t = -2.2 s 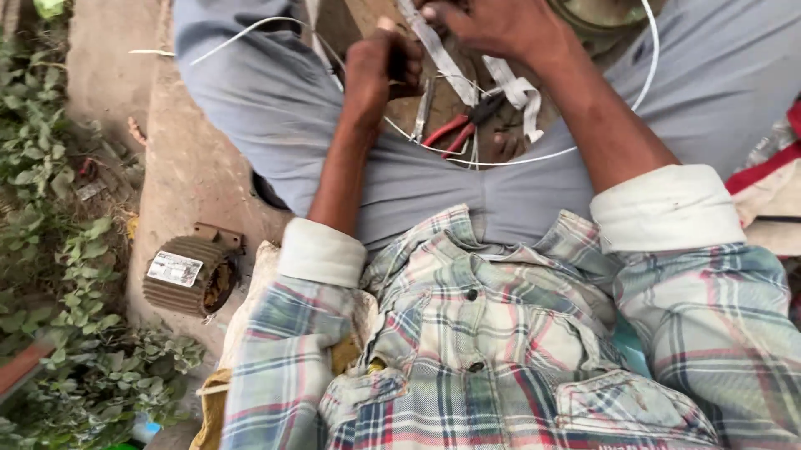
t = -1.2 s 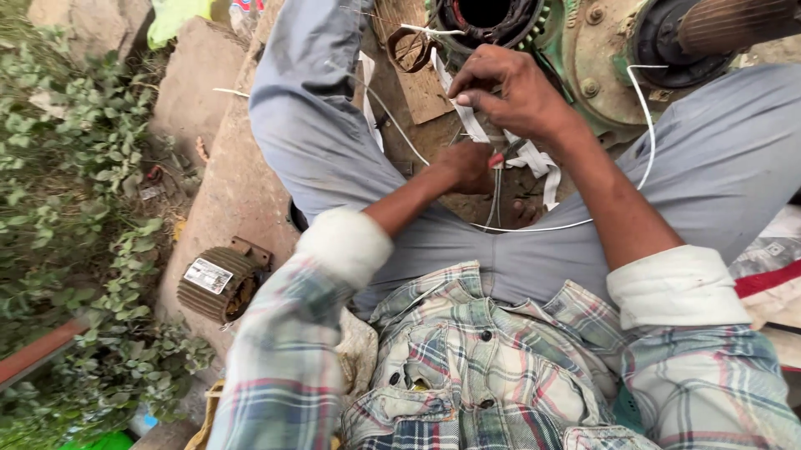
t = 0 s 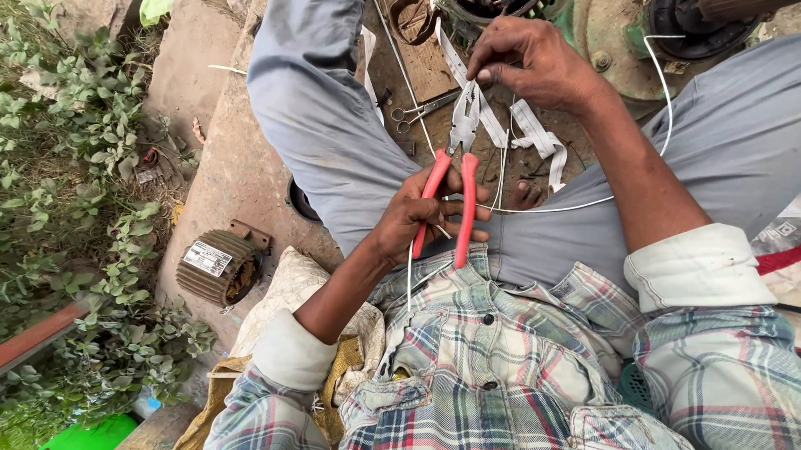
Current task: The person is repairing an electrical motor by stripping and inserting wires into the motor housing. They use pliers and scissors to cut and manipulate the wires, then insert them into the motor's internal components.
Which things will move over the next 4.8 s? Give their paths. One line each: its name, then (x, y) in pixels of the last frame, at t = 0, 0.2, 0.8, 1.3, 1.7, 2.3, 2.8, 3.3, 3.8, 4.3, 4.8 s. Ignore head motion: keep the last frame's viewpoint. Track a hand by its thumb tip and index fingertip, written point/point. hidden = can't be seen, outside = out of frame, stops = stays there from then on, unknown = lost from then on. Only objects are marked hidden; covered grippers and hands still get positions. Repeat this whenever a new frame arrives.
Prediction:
red-handled pliers: (458, 160) (458, 161) (457, 167) (458, 177) (458, 167) (442, 171) (451, 170) (452, 160) (458, 174) (486, 128) (458, 163)
long white wire: (507, 210) (507, 212) (508, 212) (507, 218) (505, 215) (501, 214) (503, 218) (504, 216) (503, 220) (517, 210) (526, 195)
thin copper wire lead: (474, 79) (473, 80) (476, 86) (479, 88) (475, 87) (480, 92) (481, 94) (483, 87) (487, 88) (490, 57) (516, 11)
left hand: (440, 214)/(455, 183) (438, 220)/(460, 184) (443, 227)/(458, 202) (437, 227)/(464, 200) (443, 220)/(457, 195) (423, 225)/(459, 192) (440, 221)/(450, 205) (430, 215)/(461, 187) (456, 221)/(459, 208) (488, 166)/(483, 159) (480, 128)/(483, 112)
right hand: (482, 77)/(473, 72) (480, 79)/(471, 75) (481, 82)/(471, 77) (483, 83)/(475, 77) (482, 82)/(473, 78) (487, 88)/(477, 84) (486, 91)/(474, 85) (488, 79)/(477, 70) (495, 81)/(485, 70) (501, 50)/(508, 28) (514, 5)/outside

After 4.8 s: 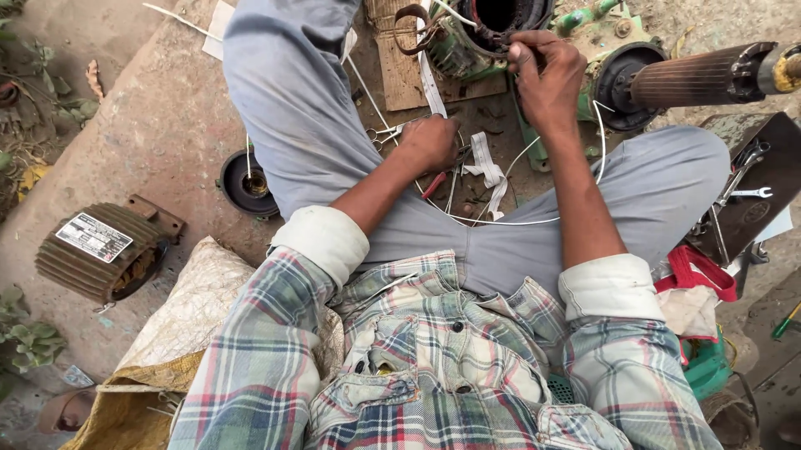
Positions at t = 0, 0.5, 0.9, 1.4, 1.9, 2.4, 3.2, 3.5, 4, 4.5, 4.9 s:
metal scissors: (392, 132) (392, 132) (392, 132) (392, 132) (392, 132) (388, 128) (495, 106) (518, 98) (532, 93) stops
thin copper wire lead: (513, 54) (526, 49) (511, 53) (512, 49) (537, 47) (566, 46) (530, 70) (524, 63) (531, 66) (536, 60) (532, 59)
left hand: (450, 150)/(452, 136) (444, 159)/(448, 150) (445, 158)/(448, 150) (445, 159)/(446, 150) (430, 130)/(427, 125) (415, 128)/(410, 123) (496, 149)/(506, 132) (534, 156)/(500, 102) (551, 148)/(516, 84) (543, 148)/(519, 83) (542, 152)/(516, 86)
right hand: (512, 48)/(513, 39) (523, 44)/(519, 44) (513, 48)/(513, 41) (511, 47)/(514, 46) (531, 57)/(533, 60) (558, 54)/(531, 33) (524, 64)/(518, 47) (524, 68)/(518, 47) (529, 70)/(523, 43) stops

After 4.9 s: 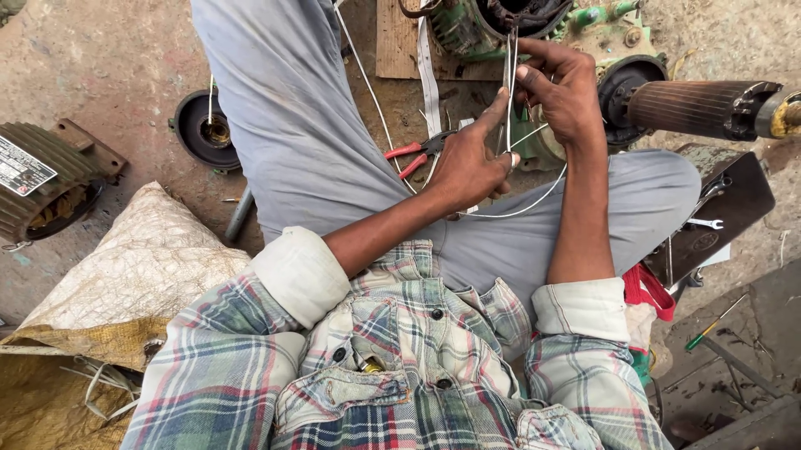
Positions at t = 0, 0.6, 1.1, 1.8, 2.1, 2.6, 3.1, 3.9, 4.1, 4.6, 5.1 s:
metal scissors: (511, 95) (507, 103) (507, 108) (508, 108) (507, 108) (503, 107) (490, 110) stops
left hand: (510, 161)/(497, 88) (500, 169)/(497, 97) (504, 171)/(500, 101) (510, 164)/(501, 103) (508, 161)/(498, 101) (505, 155)/(500, 101) (498, 157)/(491, 99) (498, 153)/(495, 94) (499, 157)/(497, 98) (508, 164)/(499, 107) (504, 162)/(497, 106)

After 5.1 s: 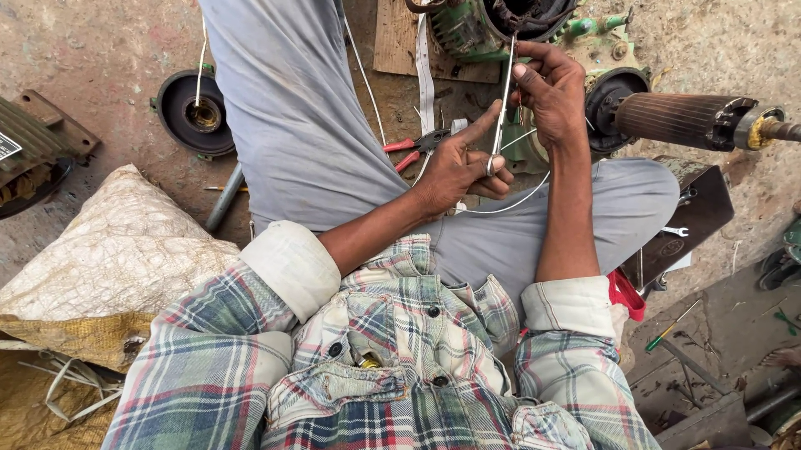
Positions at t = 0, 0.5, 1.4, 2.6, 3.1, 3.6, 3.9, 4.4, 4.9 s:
metal scissors: (503, 106) (503, 102) (492, 96) (494, 90) (493, 90) (501, 90) (496, 91) (498, 84) (549, 101)
thin copper wire lead: (516, 61) (514, 61) (512, 61) (515, 47) (508, 52) (511, 55) (524, 59) (525, 52) (524, 18)
left hand: (500, 159)/(494, 105) (502, 158)/(493, 102) (476, 158)/(480, 108) (479, 150)/(477, 132) (474, 148)/(475, 125) (496, 150)/(489, 127) (480, 150)/(473, 124) (483, 141)/(480, 126) (519, 156)/(523, 124)
right hand: (512, 67)/(514, 50) (508, 68)/(511, 49) (509, 69)/(513, 50) (510, 61)/(505, 60) (498, 62)/(492, 67) (507, 66)/(496, 70) (525, 69)/(519, 82) (526, 65)/(521, 76) (518, 24)/(532, 24)

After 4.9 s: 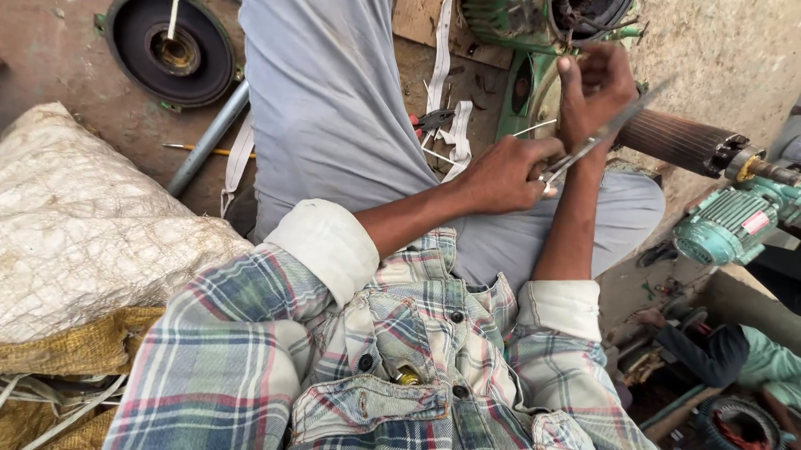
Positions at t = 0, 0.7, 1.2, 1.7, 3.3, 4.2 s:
metal scissors: (588, 145) (589, 153) (584, 146) (572, 120) (478, 147) (516, 98)
thin copper wire lead: (569, 53) hidden hidden hidden hidden (533, 59)
left hand: (551, 188)/(558, 159) (528, 195)/(551, 162) (532, 195)/(541, 164) (536, 177)/(541, 143) (444, 181)/(455, 149) (497, 151)/(510, 78)
right hand: (564, 57)/(574, 60) (584, 27)/(594, 35) (598, 34)/(597, 36) (581, 43)/(588, 38) (557, 76)/(554, 69) (533, 65)/(537, 47)

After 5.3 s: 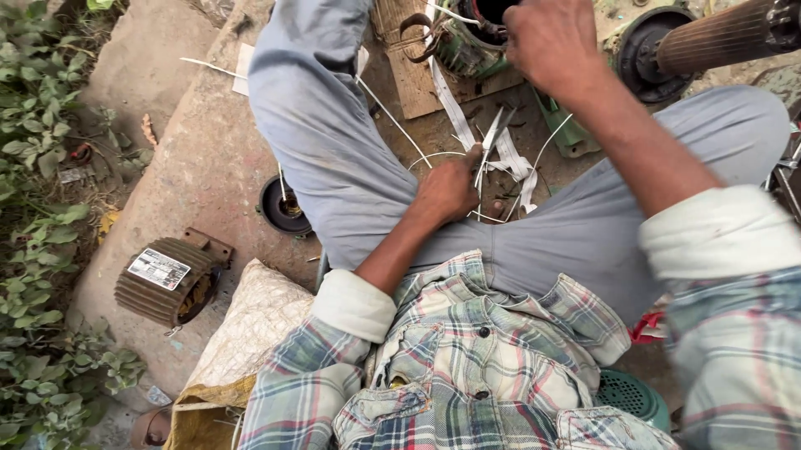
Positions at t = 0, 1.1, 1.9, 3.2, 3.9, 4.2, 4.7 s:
metal scissors: (487, 148) (533, 150) (540, 146) (540, 152) (533, 165) (527, 167) (519, 171)
green motor housing: (478, 31) (493, 5) outside outside outside stops
thin copper wire lead: hidden hidden hidden hidden (573, 35) (573, 53) (561, 29)
left hand: (467, 195)/(477, 145) (512, 195)/(517, 155) (516, 193)/(524, 151) (511, 200)/(520, 158) (516, 220)/(514, 174) (517, 214)/(511, 176) (508, 214)/(503, 183)
right hand: (517, 37)/(522, 32) outside outside outside (579, 40)/(571, 19) (578, 46)/(564, 22) (569, 14)/(557, 15)

